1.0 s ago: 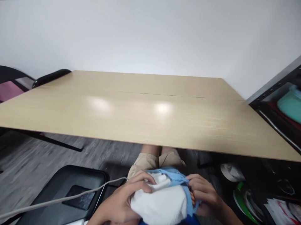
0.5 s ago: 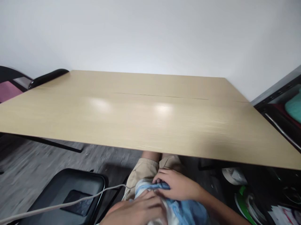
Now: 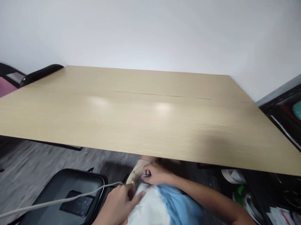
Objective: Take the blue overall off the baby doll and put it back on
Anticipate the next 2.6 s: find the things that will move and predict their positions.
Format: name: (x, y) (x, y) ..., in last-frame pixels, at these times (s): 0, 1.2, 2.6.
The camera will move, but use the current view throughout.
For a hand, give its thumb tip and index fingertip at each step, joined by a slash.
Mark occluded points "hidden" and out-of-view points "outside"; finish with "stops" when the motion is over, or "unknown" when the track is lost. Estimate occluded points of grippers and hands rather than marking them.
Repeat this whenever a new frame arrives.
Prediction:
light blue doll overall: (180, 204) (186, 209) (230, 200)
left hand: (142, 191)/(134, 200) (137, 207)/(129, 206) (138, 193)/(131, 195)
right hand: (143, 180)/(148, 179) (189, 182)/(190, 184) (238, 184)/(243, 187)

